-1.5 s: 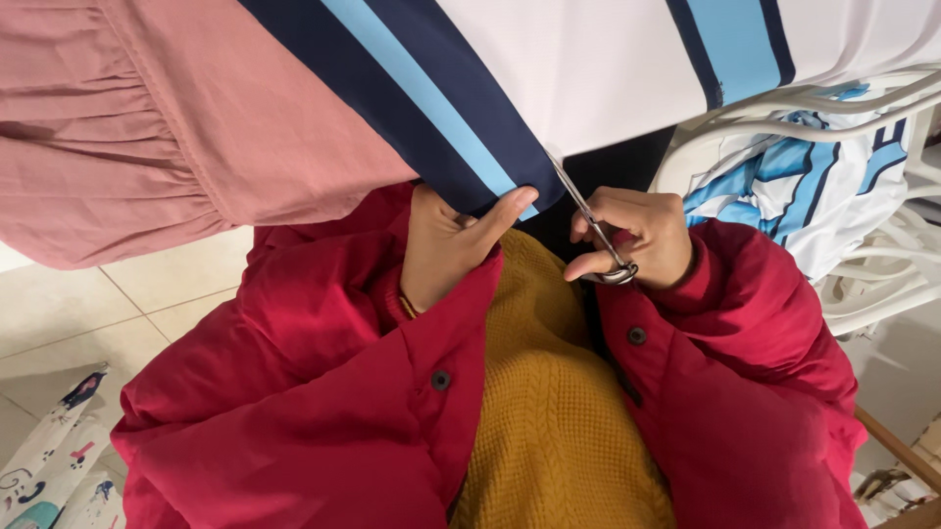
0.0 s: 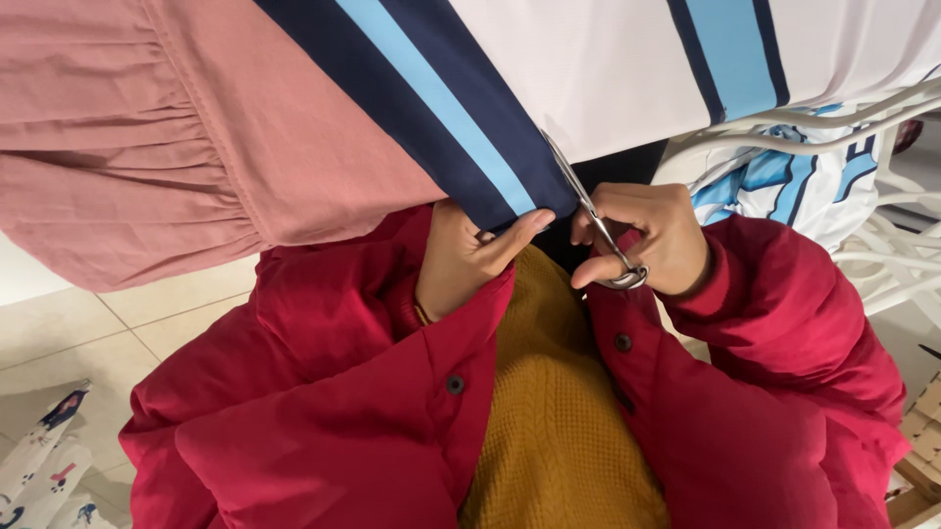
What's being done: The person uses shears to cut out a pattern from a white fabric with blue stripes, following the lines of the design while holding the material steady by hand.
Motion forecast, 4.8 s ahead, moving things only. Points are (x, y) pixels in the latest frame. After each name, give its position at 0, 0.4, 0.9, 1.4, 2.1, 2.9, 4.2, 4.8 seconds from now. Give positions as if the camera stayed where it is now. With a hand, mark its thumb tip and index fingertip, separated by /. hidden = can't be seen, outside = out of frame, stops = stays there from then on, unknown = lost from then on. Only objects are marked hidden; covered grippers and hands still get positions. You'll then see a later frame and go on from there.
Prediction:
metal shears: (593, 216) (600, 210) (607, 210) (602, 197) (601, 194) (731, 166) (853, 248) (862, 240)
white fabric with navy and light blue stripes: (595, 71) (598, 68) (597, 57) (594, 50) (592, 48) (579, 52) (674, 129) (699, 132)
left hand: (546, 217)/(535, 221) (548, 216)/(542, 217) (548, 222)/(549, 215) (566, 240)/(550, 229) (563, 239)/(554, 225) (531, 199)/(531, 186) (538, 260)/(499, 266) (399, 84)/(391, 79)
right hand: (574, 289)/(589, 241) (576, 275)/(595, 236) (590, 282)/(599, 240) (573, 271)/(603, 227) (572, 260)/(604, 222) (791, 148)/(768, 140) (829, 233)/(859, 234) (843, 224)/(861, 232)

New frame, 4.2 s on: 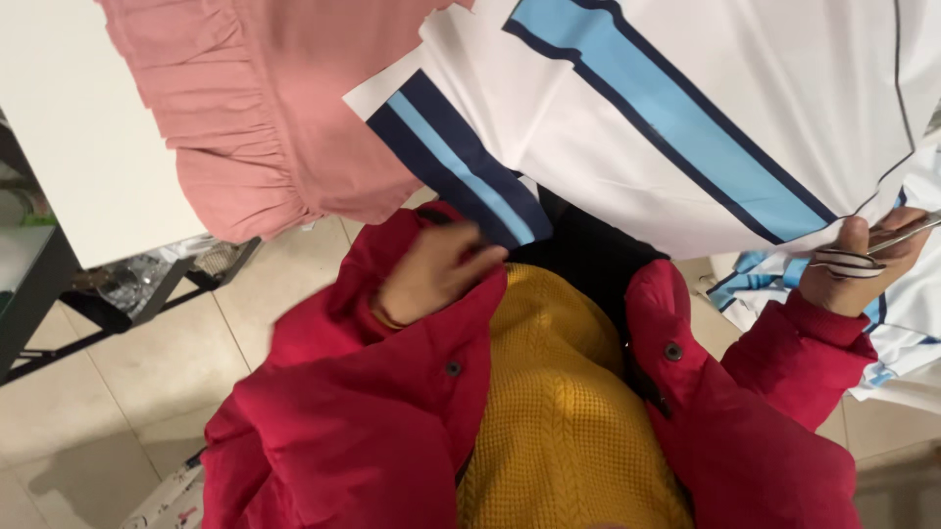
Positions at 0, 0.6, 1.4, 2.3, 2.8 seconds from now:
metal shears: (879, 242) (885, 232) (725, 231) (540, 222) (543, 218)
white fabric with navy and light blue stripes: (632, 140) (634, 132) (559, 90) (526, 100) (519, 99)
left hand: (503, 251)/(476, 262) (361, 110)/(347, 103) (471, 203)/(457, 170) (474, 185)/(462, 181) (477, 186)/(462, 187)
right hand: (847, 230)/(883, 227) (857, 217)/(884, 225) (701, 234)/(704, 210) (531, 263)/(524, 221) (532, 258)/(539, 227)

